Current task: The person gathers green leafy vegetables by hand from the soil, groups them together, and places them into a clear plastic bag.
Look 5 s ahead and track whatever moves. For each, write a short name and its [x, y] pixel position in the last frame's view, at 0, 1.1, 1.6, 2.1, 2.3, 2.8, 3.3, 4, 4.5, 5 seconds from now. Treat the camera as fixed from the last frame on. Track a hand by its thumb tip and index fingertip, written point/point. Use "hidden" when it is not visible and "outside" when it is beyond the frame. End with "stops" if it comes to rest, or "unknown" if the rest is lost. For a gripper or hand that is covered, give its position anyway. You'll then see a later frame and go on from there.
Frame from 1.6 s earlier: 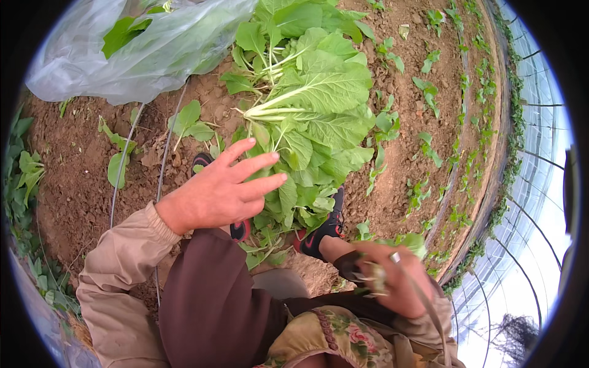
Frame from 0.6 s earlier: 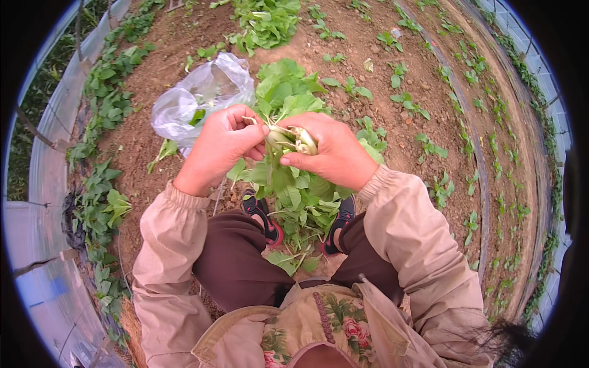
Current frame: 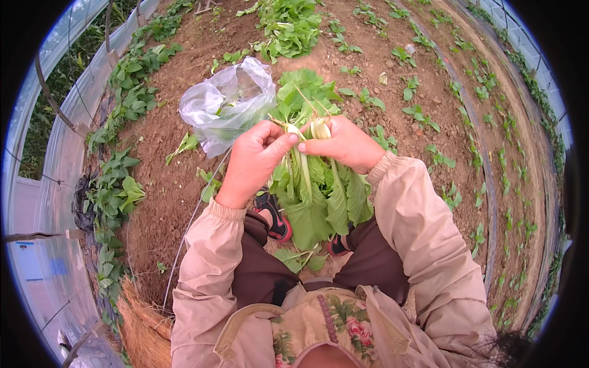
bunch of leafy greens: [320, 175] [375, 156] [367, 155] [330, 163] [330, 168] [365, 179] [376, 162] [376, 159] [355, 169] [386, 162]
left hand: [291, 137]/[287, 141] [279, 169]/[279, 166] [278, 149]/[275, 144] [304, 134]/[309, 130] [313, 146]/[308, 127] [275, 149]/[271, 145] [280, 158]/[277, 157] [294, 116]/[292, 112] [335, 135]/[331, 130] [298, 200]/[293, 197]
right hand: [301, 148]/[293, 140] [361, 144]/[362, 138] [353, 144]/[356, 138] [316, 147]/[320, 133] [318, 154]/[318, 141] [347, 161]/[344, 146] [361, 149]/[368, 143] [360, 143]/[363, 133] [335, 149]/[340, 126] [375, 144]/[372, 135]

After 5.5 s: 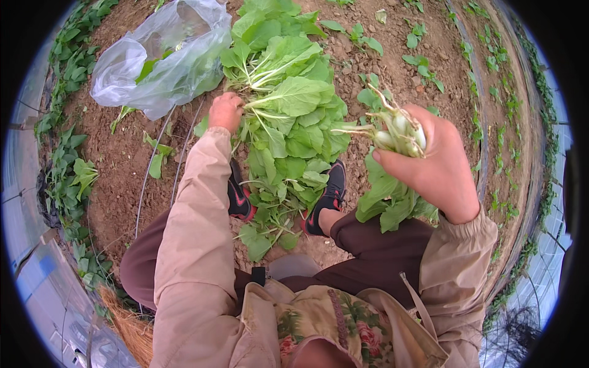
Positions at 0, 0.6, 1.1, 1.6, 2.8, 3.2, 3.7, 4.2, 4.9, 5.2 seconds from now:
bunch of leafy greens: [396, 170] [354, 186] [352, 202] [363, 216] [370, 203] [381, 181] [349, 170] [347, 245] [396, 227] [398, 194]
left hand: [240, 110]/[241, 103] [267, 105]/[281, 95] [293, 157]/[271, 81] [243, 192]/[256, 131] [244, 128]/[243, 124] [255, 88]/[251, 85] [296, 141]/[290, 141] [304, 169]/[297, 150] [242, 137]/[244, 133] [252, 107]/[254, 100]
right hand: [383, 153]/[393, 138] [337, 177]/[324, 137] [324, 184]/[319, 142] [340, 201]/[332, 167] [383, 215]/[363, 180] [383, 200]/[375, 174] [336, 180]/[328, 154] [355, 242]/[326, 204] [404, 215]/[387, 135] [391, 225]/[383, 171]

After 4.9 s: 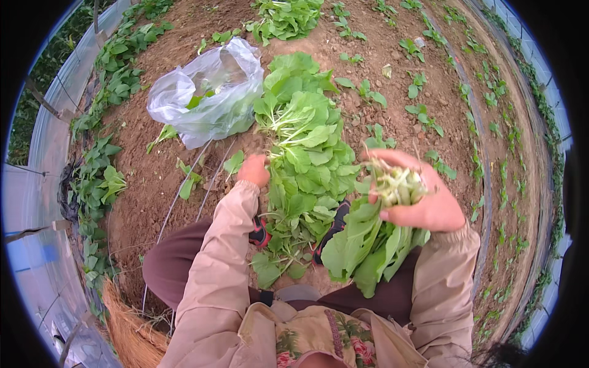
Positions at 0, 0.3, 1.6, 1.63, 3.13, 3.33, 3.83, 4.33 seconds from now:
bunch of leafy greens: [379, 225] [382, 204] [354, 237] [353, 237] [352, 220] [386, 215] [367, 219] [379, 199]
left hand: [265, 174]/[266, 171] [275, 150]/[277, 145] [266, 161]/[266, 146] [273, 164]/[274, 149] [318, 186]/[307, 185] [306, 209]/[302, 203] [262, 153]/[258, 150] [283, 137]/[277, 134]
right hand: [384, 216]/[368, 158] [377, 228]/[369, 187] [359, 234]/[343, 182] [355, 234]/[338, 181] [353, 210]/[341, 171] [397, 195]/[391, 157] [382, 230]/[368, 191] [387, 222]/[379, 187]

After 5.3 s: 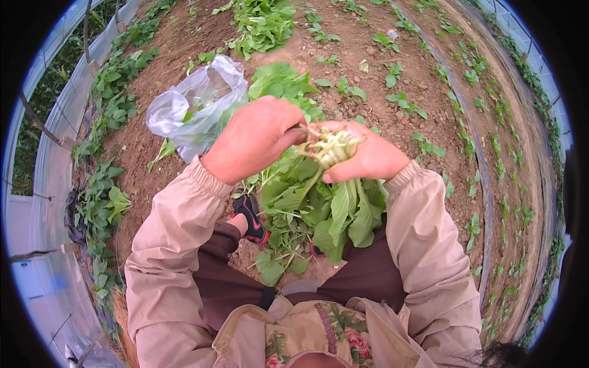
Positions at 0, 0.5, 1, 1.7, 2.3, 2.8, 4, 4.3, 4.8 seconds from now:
bunch of leafy greens: [331, 189] [361, 198] [372, 197] [334, 193] [360, 199] [373, 207] [331, 211] [373, 212] [417, 181]
left hand: [297, 132]/[296, 129] [261, 162]/[261, 154] [263, 139]/[260, 134] [297, 155]/[298, 144] [262, 198]/[266, 190] [266, 146]/[266, 139] [232, 108]/[242, 100] [245, 146]/[232, 174] [258, 195]/[254, 187]
right hand: [327, 181]/[305, 143] [363, 180]/[347, 120] [362, 176]/[357, 150] [328, 191]/[304, 154] [360, 195]/[346, 165] [363, 195]/[351, 173] [337, 204]/[306, 156] [439, 233]/[418, 187] [480, 165]/[465, 121]

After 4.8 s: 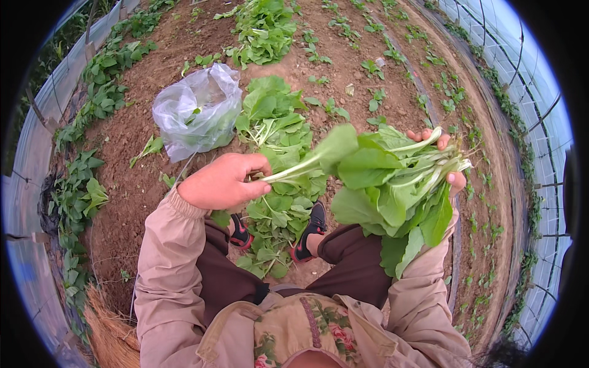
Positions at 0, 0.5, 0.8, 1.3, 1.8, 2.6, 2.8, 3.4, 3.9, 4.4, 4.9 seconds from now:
bunch of leafy greens: [400, 189] [347, 210] [317, 205] [363, 163] [364, 132] [195, 77] [217, 124] [221, 124] [221, 124] hidden hidden
clear plastic bag: [198, 111] [198, 111] [198, 111] [198, 111] [198, 111] [187, 123] [191, 116] [190, 131] [210, 130] stops
left hand: [271, 189]/[264, 183] [287, 160]/[284, 157] [300, 156]/[296, 153] [272, 245]/[277, 229] [200, 127]/[190, 112] [150, 128]/[157, 120] [152, 123]/[156, 115] [136, 112]/[138, 111] [191, 125]/[194, 120] [248, 168]/[254, 161] [256, 178]/[255, 160]
right hand: [453, 175]/[442, 142] [355, 205]/[326, 150] [319, 191]/[303, 155] [410, 121]/[393, 105] [389, 84]/[379, 75] [183, 63]/[184, 61] [193, 116]/[196, 117] [214, 98]/[224, 94] [265, 134]/[264, 128] [279, 217]/[271, 200] [275, 178]/[278, 169]

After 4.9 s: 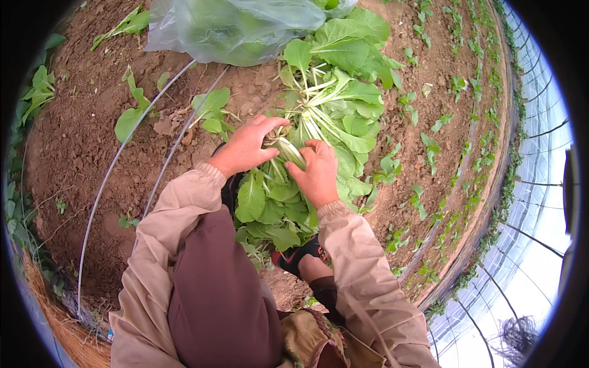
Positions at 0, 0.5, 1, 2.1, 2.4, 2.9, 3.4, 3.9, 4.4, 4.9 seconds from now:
bunch of leafy greens: [308, 170] [335, 218] [333, 227] [299, 165] [320, 176] [353, 191] [341, 190] [303, 186] [325, 199] [316, 203]
left hand: [275, 151]/[286, 122] [320, 199]/[349, 128] [312, 175]/[317, 164] [264, 145]/[275, 121] [292, 162]/[301, 141] [233, 117]/[236, 111] [268, 138]/[263, 127] [293, 140]/[293, 137] [232, 128]/[232, 117] [286, 124]/[283, 120]
right hand: [300, 158]/[310, 148] [321, 194]/[324, 192] [307, 206]/[315, 205] [278, 149]/[285, 149] [301, 161]/[298, 160] [335, 179]/[333, 169] [318, 165]/[324, 167] [288, 166]/[294, 158] [324, 175]/[323, 168] [324, 182]/[323, 167]

